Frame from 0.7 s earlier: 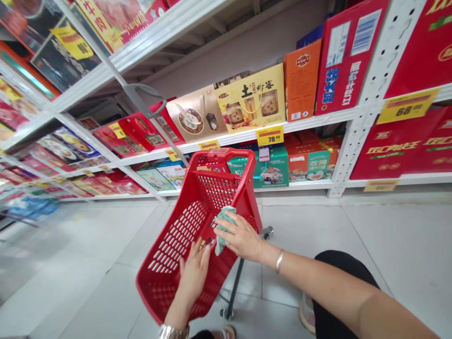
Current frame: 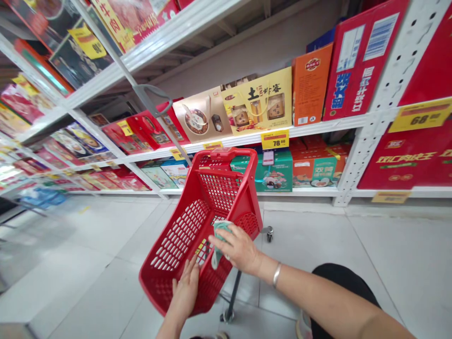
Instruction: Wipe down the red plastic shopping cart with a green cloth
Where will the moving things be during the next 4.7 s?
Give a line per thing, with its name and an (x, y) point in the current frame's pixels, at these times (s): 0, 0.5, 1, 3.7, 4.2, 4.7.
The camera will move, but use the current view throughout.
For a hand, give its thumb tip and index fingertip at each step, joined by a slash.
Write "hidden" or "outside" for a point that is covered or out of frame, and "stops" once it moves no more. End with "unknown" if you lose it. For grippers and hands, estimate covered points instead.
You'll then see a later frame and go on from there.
green cloth: (220, 240) (250, 184) (226, 240) (238, 222) (236, 219) (241, 200)
left hand: (193, 268)/(200, 258) (211, 263)/(216, 256) (205, 275)/(214, 266) unknown
right hand: (223, 249)/(208, 239) (244, 194)/(246, 178) (233, 248)/(220, 238) (241, 233)/(231, 219) (238, 216)/(236, 206) (242, 208)/(244, 192)

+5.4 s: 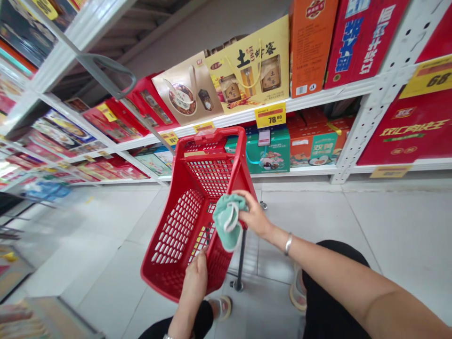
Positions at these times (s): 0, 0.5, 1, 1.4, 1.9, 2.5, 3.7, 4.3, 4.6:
red plastic shopping cart: (198, 215) (200, 214) (199, 213) (199, 213) (200, 216) (199, 212) (208, 207) (197, 213) (199, 211)
green cloth: (228, 219) (233, 184) (221, 224) (224, 201) (249, 178) (239, 172) (234, 212) (232, 196) (224, 197)
right hand: (231, 214)/(230, 198) (238, 180)/(238, 164) (225, 232)/(217, 220) (231, 204)/(220, 200) (250, 183)/(248, 171) (241, 182)/(234, 166) (239, 226)/(226, 211) (243, 206)/(229, 191) (230, 207)/(218, 192)

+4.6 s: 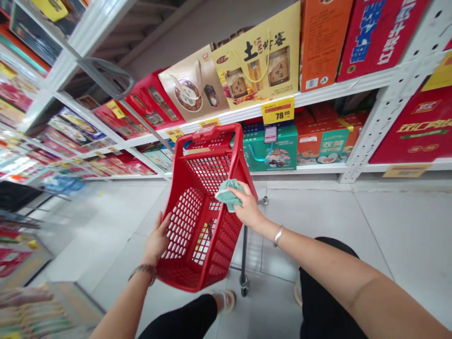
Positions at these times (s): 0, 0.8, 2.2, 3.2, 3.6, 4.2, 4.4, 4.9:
red plastic shopping cart: (203, 207) (202, 202) (196, 194) (200, 194) (199, 196) stops
green cloth: (229, 194) (241, 206) (254, 202) (206, 212) (203, 219) (244, 187) (255, 178) (197, 245)
left hand: (162, 235)/(169, 214) (182, 232)/(178, 217) (234, 186)/(232, 192) (185, 202)/(189, 203) (188, 207)/(191, 209) (188, 211)/(190, 216) stops
right hand: (235, 204)/(223, 189) (247, 215)/(234, 205) (260, 211)/(256, 196) (210, 226)/(199, 213) (207, 226)/(203, 231) unknown

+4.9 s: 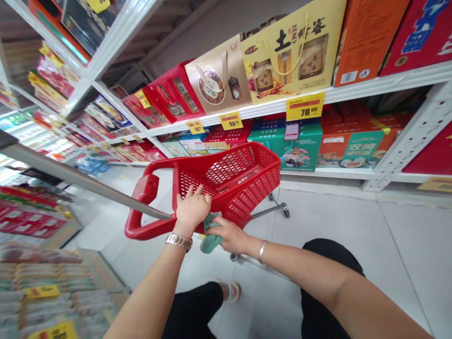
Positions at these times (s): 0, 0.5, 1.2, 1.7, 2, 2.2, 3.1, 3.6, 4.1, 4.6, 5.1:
red plastic shopping cart: (216, 188) (217, 191) (216, 191) (213, 190) (213, 190) (213, 192) (217, 196) (216, 187) (213, 187) (209, 190) (214, 201)
green cloth: (211, 233) (242, 201) (281, 165) (240, 183) (221, 204) (250, 175) (256, 198) (263, 194) (250, 205) (243, 206) (240, 180)
left hand: (206, 197)/(207, 203) (205, 201)/(206, 205) (205, 200)/(206, 205) (204, 197)/(205, 202) (204, 199)/(205, 203) (205, 200)/(206, 204) (198, 206)/(202, 206) (188, 190)/(190, 183) (227, 199)/(226, 190) (221, 220)/(223, 209) (230, 249)/(238, 235)
right hand: (214, 238)/(204, 238) (250, 197)/(236, 195) (273, 172)/(287, 158) (245, 193)/(236, 182) (225, 207)/(213, 200) (254, 181)/(247, 173) (264, 201)/(259, 191) (273, 198)/(272, 197) (262, 205)/(254, 205) (248, 208)/(237, 201) (240, 180)/(237, 170)

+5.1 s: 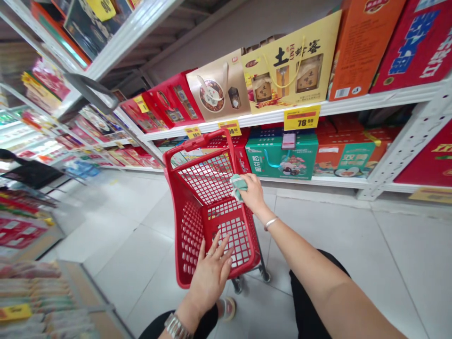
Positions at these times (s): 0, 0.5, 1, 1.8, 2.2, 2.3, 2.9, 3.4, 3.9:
red plastic shopping cart: (212, 209) (216, 207) (212, 194) (218, 200) (219, 204) (220, 205) (213, 200) stops
green cloth: (239, 187) (247, 200) (244, 220) (225, 212) (259, 188) (264, 178) (242, 194) (299, 148) (267, 184)
left hand: (228, 261)/(236, 246) (228, 261)/(239, 247) (217, 208)/(218, 201) (215, 233)/(221, 216) (203, 244)/(209, 226) (201, 242)/(207, 226) (224, 197)/(229, 184) (238, 197)/(241, 183) (192, 211)/(210, 201)
right hand: (240, 187)/(236, 178) (243, 199)/(245, 196) (237, 221)/(238, 216) (235, 212)/(222, 213) (264, 193)/(254, 191) (281, 183)/(269, 179) (252, 202)/(242, 197) (307, 163)/(301, 147) (268, 185)/(263, 175)

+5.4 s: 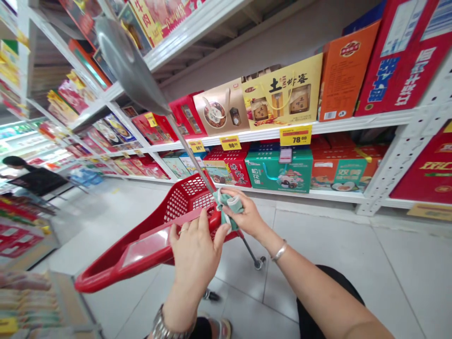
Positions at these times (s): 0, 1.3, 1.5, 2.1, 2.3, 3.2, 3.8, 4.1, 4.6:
red plastic shopping cart: (173, 226) (202, 226) (203, 226) (197, 229) (196, 230) (196, 223) (193, 224) (194, 232) (196, 226)
green cloth: (228, 207) (246, 200) (261, 196) (242, 225) (246, 215) (213, 215) (220, 210) (214, 232) (258, 224)
left hand: (220, 224)/(209, 214) (145, 287)/(159, 294) (143, 290)/(159, 298) (142, 295)/(156, 297) (146, 295)/(158, 299) (212, 229)/(206, 210) (203, 232)/(195, 218) (189, 256)/(187, 239) (167, 249)/(174, 244)
right hand: (221, 211)/(218, 196) (247, 205)/(245, 193) (259, 197)/(258, 190) (241, 224)/(241, 213) (243, 214)/(245, 202) (211, 228)/(197, 223) (224, 220)/(215, 205) (210, 247)/(204, 231) (259, 226)/(257, 221)

